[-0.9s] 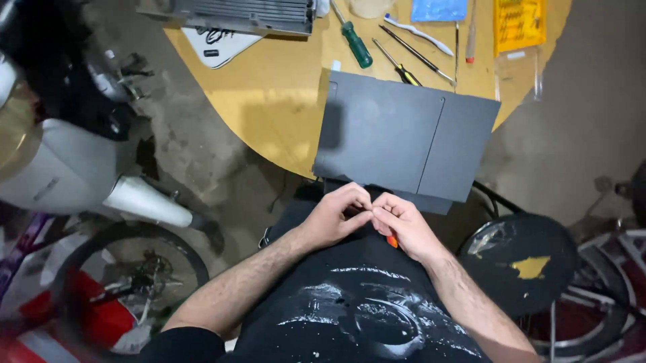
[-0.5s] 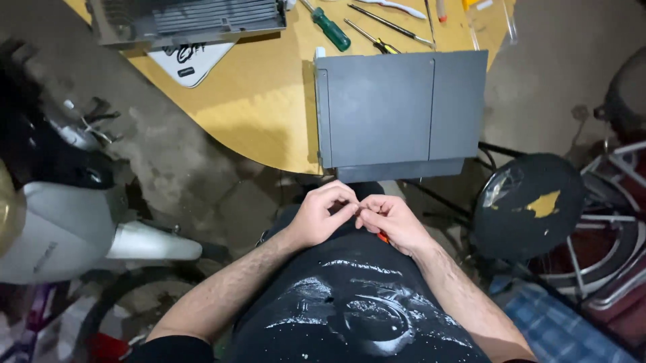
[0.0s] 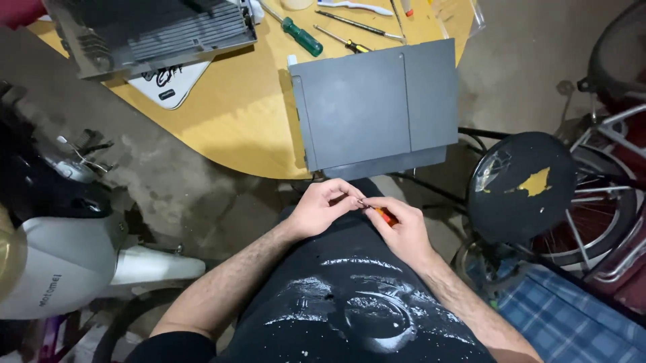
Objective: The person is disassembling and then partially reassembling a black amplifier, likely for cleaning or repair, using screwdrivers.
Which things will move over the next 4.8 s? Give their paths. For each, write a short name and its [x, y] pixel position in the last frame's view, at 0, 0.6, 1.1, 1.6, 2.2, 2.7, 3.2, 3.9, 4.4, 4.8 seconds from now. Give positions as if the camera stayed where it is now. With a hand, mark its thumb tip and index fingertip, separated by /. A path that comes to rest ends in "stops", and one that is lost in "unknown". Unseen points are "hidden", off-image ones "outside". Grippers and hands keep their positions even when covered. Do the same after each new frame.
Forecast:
small orange-handled screwdriver: [383, 214] [392, 183] [400, 156] [369, 149] [369, 147] [369, 144] [362, 144] [318, 85] [304, 78] [301, 74]
tiny metal screw: [360, 201] hidden hidden [349, 150] [338, 145] [339, 143] [339, 145] hidden hidden hidden
left hand: [356, 200]/[359, 199] [391, 180]/[390, 179] [368, 154]/[370, 155] [344, 148]/[347, 149] [336, 143]/[339, 143] [332, 140]/[337, 140] [333, 142]/[339, 143] [306, 92]/[301, 90] [301, 86]/[299, 82] [301, 88]/[299, 79]
right hand: [368, 211]/[362, 203] [407, 173]/[402, 170] [393, 158]/[383, 150] [366, 147]/[355, 142] [356, 146]/[345, 143] [354, 139]/[351, 141] [354, 143]/[347, 137] [321, 91]/[317, 84] [311, 87]/[306, 78] [299, 76]/[313, 70]

